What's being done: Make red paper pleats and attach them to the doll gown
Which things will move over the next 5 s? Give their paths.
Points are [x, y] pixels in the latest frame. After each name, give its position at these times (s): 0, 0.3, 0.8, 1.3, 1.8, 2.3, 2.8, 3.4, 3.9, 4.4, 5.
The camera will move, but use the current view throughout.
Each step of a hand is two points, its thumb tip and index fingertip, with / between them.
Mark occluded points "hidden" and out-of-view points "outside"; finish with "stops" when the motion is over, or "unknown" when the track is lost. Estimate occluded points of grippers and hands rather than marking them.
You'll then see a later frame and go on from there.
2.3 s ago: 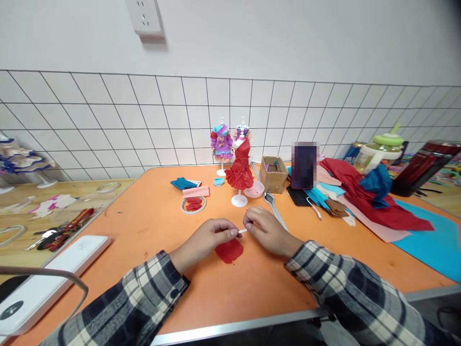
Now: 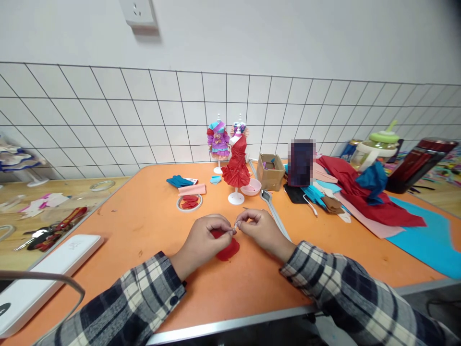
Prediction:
white tape backing strip: [235, 227] [239, 221] [240, 214] [240, 213] [289, 159] hidden hidden hidden hidden hidden hidden
clear adhesive tape strip: hidden hidden [235, 214] [232, 215] hidden hidden hidden hidden [230, 224] [235, 223] [268, 209]
left hand: [232, 233]/[232, 239] [233, 232]/[233, 236] [231, 220]/[226, 226] [222, 216]/[222, 217] [221, 219]/[221, 219] [221, 219]/[222, 218] [222, 223]/[224, 220] [230, 217]/[227, 225] [232, 218]/[230, 228] [232, 225]/[233, 230] [236, 235]/[240, 229]
right hand: [239, 224]/[237, 226] [244, 217]/[242, 218] [245, 215]/[244, 215] [248, 212]/[248, 214] [291, 163]/[290, 163] [284, 160]/[279, 156] [234, 223]/[229, 212] [245, 210]/[241, 211] [232, 225]/[225, 211] [237, 222]/[234, 220] [272, 209]/[269, 208]

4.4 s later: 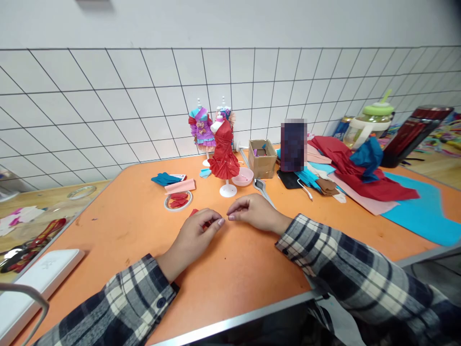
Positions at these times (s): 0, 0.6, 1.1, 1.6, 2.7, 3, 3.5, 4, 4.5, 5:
red crepe paper piece: [194, 212] [194, 212] [194, 212] [194, 212] [194, 212] [205, 233] [227, 226] [244, 228] [224, 220] [223, 218]
clear adhesive tape strip: [226, 219] [262, 199] [262, 200] [261, 197] hidden hidden hidden hidden hidden hidden
left hand: [223, 222]/[224, 227] [228, 231]/[233, 224] [229, 232]/[233, 227] [229, 231]/[234, 228] [178, 193]/[193, 205] [187, 201]/[196, 205] [217, 227]/[217, 222] [225, 246]/[232, 243] [225, 239]/[234, 235] [224, 235]/[224, 237]
right hand: [228, 218]/[226, 216] [266, 198]/[262, 198] [267, 199]/[262, 201] [267, 198]/[261, 196] [216, 233]/[209, 229] [220, 236]/[217, 234] [234, 211]/[226, 212] [235, 208]/[227, 201] [233, 215]/[227, 214] [230, 230]/[229, 230]

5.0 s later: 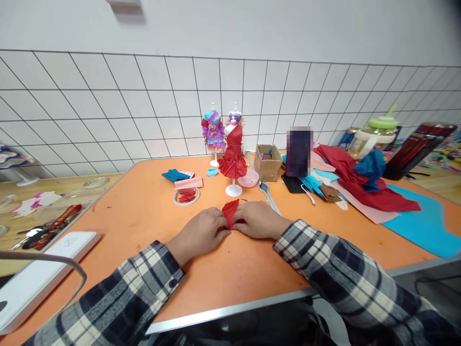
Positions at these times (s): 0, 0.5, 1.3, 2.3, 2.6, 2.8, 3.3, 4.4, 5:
left hand: [229, 230]/[229, 232] [227, 227]/[230, 230] [230, 224]/[231, 227] [227, 225]/[230, 227] [224, 225]/[229, 222] [229, 227]/[231, 226] [226, 225]/[228, 228] [226, 222]/[228, 225] [227, 223]/[228, 224]
right hand: [236, 226]/[234, 226] [235, 227]/[235, 228] [236, 223]/[234, 223] [238, 212]/[235, 206] [236, 226]/[232, 226] [236, 224]/[232, 224] stops

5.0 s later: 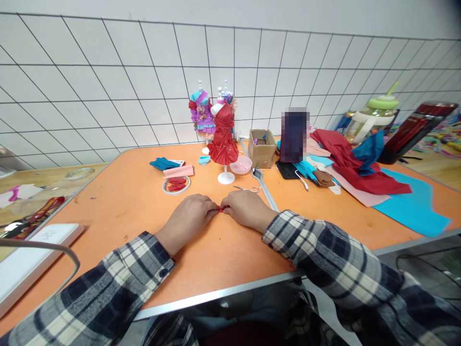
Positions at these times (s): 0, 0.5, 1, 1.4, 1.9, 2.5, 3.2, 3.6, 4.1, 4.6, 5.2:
red crepe paper piece: [220, 208] [223, 207] [213, 184] [207, 188] [213, 208] [211, 212] [208, 204] [209, 208] [208, 208] [210, 210] [212, 209]
clear adhesive tape strip: hidden hidden hidden hidden hidden hidden hidden [257, 183] [257, 175] [217, 207] [216, 204]
left hand: [217, 211]/[219, 212] [216, 211]/[219, 213] [217, 196]/[219, 192] [209, 190]/[211, 190] [217, 206]/[215, 211] [216, 204]/[218, 200] [209, 200]/[210, 204] [211, 203]/[211, 207] [210, 201]/[212, 198] [213, 203]/[205, 191] [214, 204]/[206, 196]
right hand: [224, 210]/[222, 208] [223, 211]/[222, 207] [222, 190]/[220, 189] [214, 196]/[212, 196] [218, 201]/[213, 196] [218, 199]/[215, 199] [251, 174]/[249, 176] [262, 183]/[256, 183] [259, 178]/[257, 179] [218, 209]/[219, 207] [215, 205]/[220, 203]

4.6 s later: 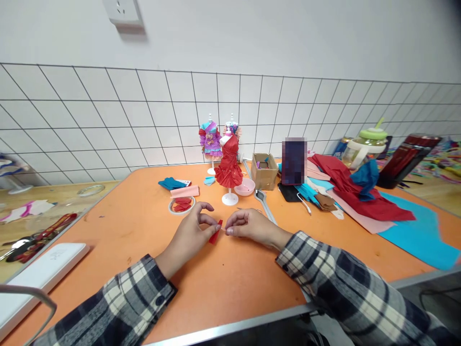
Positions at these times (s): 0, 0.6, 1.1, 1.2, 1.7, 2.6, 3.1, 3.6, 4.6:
red crepe paper piece: [215, 233] [218, 232] [218, 232] [218, 232] [218, 228] [227, 246] [223, 234] [213, 224] [220, 233]
left hand: [219, 226]/[212, 213] [220, 227]/[213, 219] [222, 226]/[217, 217] [222, 225]/[217, 214] [224, 220]/[223, 224] [224, 246]/[224, 250] [219, 234]/[217, 238] [214, 225]/[211, 229] [224, 226]/[223, 227]
right hand: [225, 232]/[225, 230] [221, 228]/[226, 225] [222, 226]/[224, 223] [222, 225]/[223, 223] [222, 219]/[224, 218] [232, 241]/[221, 234] [230, 233]/[221, 224] [225, 223]/[225, 227] [224, 225]/[227, 227]

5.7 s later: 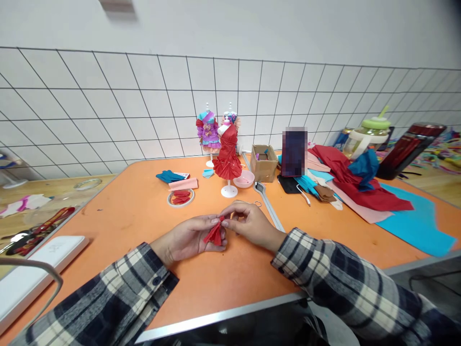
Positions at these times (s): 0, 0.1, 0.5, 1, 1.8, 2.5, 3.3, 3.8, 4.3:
red crepe paper piece: [215, 233] [218, 233] [220, 237] [221, 222] [219, 220] [223, 223] [216, 220] [219, 219] [225, 217]
left hand: [218, 222]/[226, 223] [218, 220]/[226, 224] [217, 222]/[227, 216] [225, 221]/[224, 223] [224, 213]/[219, 222] [222, 211]/[221, 220] [221, 225]/[224, 219] [213, 209]/[223, 210] [217, 209]/[217, 210]
right hand: [221, 223]/[219, 219] [221, 221]/[220, 217] [222, 225]/[226, 221] [225, 216]/[231, 207] [221, 220]/[225, 220] [229, 214]/[225, 213] [229, 211]/[226, 200] [224, 218]/[224, 216] [223, 218]/[225, 210]

